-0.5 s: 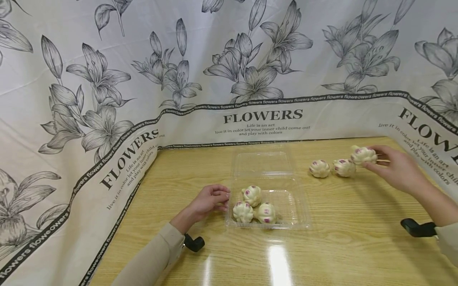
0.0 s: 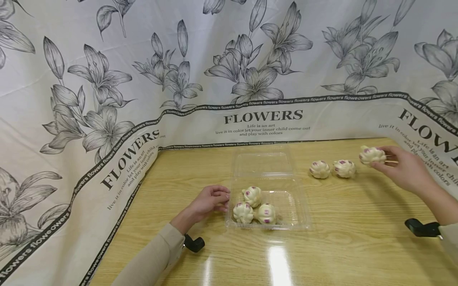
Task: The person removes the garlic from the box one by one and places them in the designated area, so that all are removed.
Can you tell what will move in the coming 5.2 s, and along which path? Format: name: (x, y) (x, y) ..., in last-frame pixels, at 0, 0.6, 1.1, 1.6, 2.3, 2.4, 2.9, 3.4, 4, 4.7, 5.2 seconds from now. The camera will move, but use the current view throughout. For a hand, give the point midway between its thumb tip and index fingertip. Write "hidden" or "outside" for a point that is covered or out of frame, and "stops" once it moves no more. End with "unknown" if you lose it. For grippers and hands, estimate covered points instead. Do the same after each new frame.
white garlic bulb with purple marks: (372, 156) (377, 157) (379, 163) (380, 166) (379, 167) stops
right hand: (379, 156) (385, 155) (388, 160) (389, 163) (387, 165) (387, 165) (385, 166) (383, 164) (383, 164) (390, 164) (386, 165)

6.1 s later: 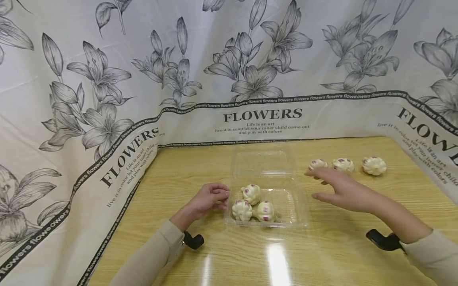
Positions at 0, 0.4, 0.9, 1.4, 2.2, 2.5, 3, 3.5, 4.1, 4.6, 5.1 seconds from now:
white garlic bulb with purple marks: (265, 211) (265, 211) (265, 211) (265, 211) (267, 207) (273, 198) (288, 190) (302, 182) (327, 178) (333, 185) (331, 189)
right hand: (313, 184) (291, 196) (278, 206) (273, 210) (275, 207) (281, 196) (295, 190) (308, 183) (334, 178) (339, 183) (335, 185)

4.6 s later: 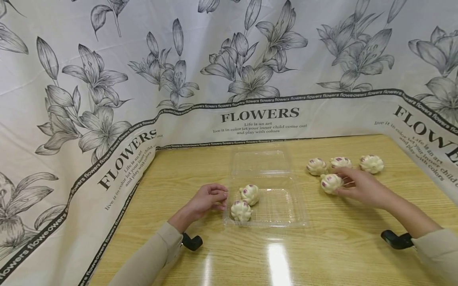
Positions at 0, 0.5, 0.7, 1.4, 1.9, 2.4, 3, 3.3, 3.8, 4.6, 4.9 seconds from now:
white garlic bulb with purple marks: (249, 195) (249, 195) (249, 195) (249, 195) (249, 195) (249, 195) (249, 195) (249, 195) (249, 195) (252, 197) (258, 199)
right hand: (337, 181) (333, 184) (333, 184) (329, 186) (335, 185) (321, 183) (289, 193) (278, 191) (264, 191) (259, 195) (264, 197)

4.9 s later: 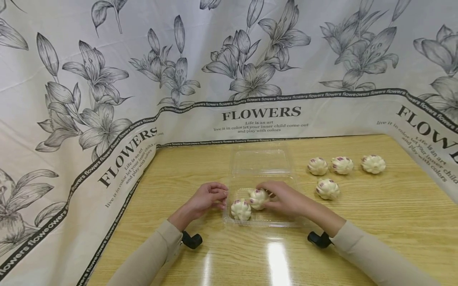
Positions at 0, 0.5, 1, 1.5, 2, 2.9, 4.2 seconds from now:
white garlic bulb with purple marks: (259, 199) (270, 190) (296, 180) (327, 176) (349, 177) (357, 185) (358, 187)
right hand: (265, 196) (278, 188) (304, 178) (335, 173) (356, 175) (363, 182) (365, 184)

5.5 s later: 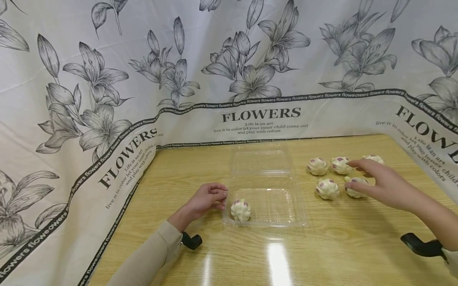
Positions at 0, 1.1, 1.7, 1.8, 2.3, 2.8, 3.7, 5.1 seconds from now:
white garlic bulb with purple marks: (240, 210) (240, 210) (240, 210) (240, 210) (240, 210) (240, 209) (248, 201) (301, 178)
right hand: (352, 173) (288, 198) (267, 202) (263, 202) (248, 206) (245, 208) (256, 201) (310, 177)

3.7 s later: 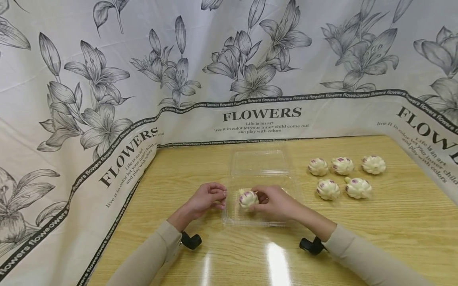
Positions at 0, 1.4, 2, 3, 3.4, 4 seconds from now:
white garlic bulb with purple marks: (248, 200) (302, 178) (335, 171) (382, 179) (387, 186) hidden
right hand: (256, 201) (311, 177) (344, 171) (390, 178) (397, 183) unknown

